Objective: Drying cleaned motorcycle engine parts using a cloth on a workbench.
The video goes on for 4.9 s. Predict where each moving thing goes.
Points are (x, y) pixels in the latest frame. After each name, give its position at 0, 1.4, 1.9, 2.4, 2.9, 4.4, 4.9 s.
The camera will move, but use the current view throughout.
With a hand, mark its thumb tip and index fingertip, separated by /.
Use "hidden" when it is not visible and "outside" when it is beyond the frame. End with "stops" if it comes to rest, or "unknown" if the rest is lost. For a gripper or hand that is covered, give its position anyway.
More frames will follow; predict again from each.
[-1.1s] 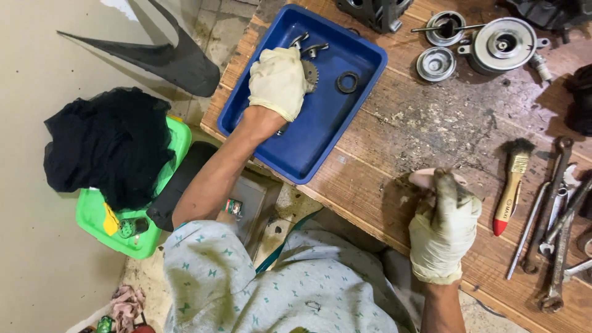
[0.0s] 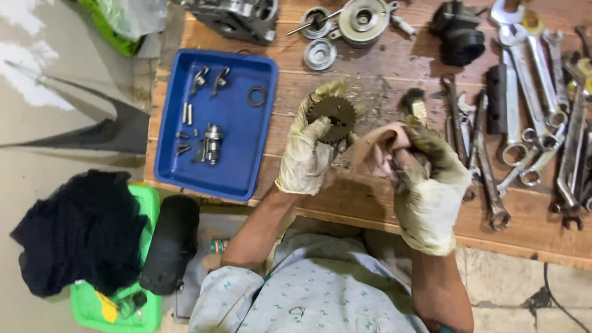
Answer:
toothed metal sprocket: (331, 119) hidden (353, 145) (354, 150) (355, 154) (342, 150) (350, 156)
stained pink cloth: (384, 151) (373, 145) (355, 173) (371, 145) (385, 155) (346, 158) (345, 164)
left hand: (336, 121)/(332, 98) (380, 138)/(371, 134) (362, 140)/(359, 139) (357, 143)/(360, 146) (350, 143)/(359, 148) (333, 126)/(353, 126) (332, 138)/(358, 132)
right hand: (393, 147)/(412, 133) (370, 136)/(363, 133) (358, 164)/(358, 158) (368, 141)/(379, 141) (376, 150)/(372, 149) (344, 158)/(348, 156) (348, 162)/(352, 159)

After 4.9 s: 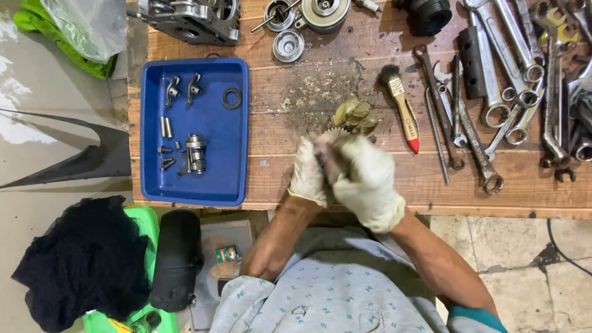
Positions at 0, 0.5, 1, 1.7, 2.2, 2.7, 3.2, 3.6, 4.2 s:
toothed metal sprocket: (335, 141) (335, 149) (334, 147) (339, 138) (339, 135) (335, 129) (329, 131) (331, 118) (335, 120)
stained pink cloth: (330, 150) (360, 137) (355, 148) (373, 127) (365, 133) (349, 142) (344, 140) (344, 137) (347, 132)
left hand: (315, 126)/(339, 116) (315, 127)/(342, 114) (339, 120)/(349, 98) (332, 136)/(325, 122) (333, 133)/(325, 120) (324, 131)/(319, 119) (323, 125)/(321, 111) (348, 120)/(343, 108) (353, 119)/(346, 111)
right hand: (334, 147)/(337, 144) (364, 138)/(364, 133) (338, 141)/(347, 134) (369, 120)/(371, 116) (357, 133)/(374, 104) (351, 132)/(357, 125) (347, 133)/(346, 135) (342, 127)/(348, 126) (345, 129)/(356, 114)

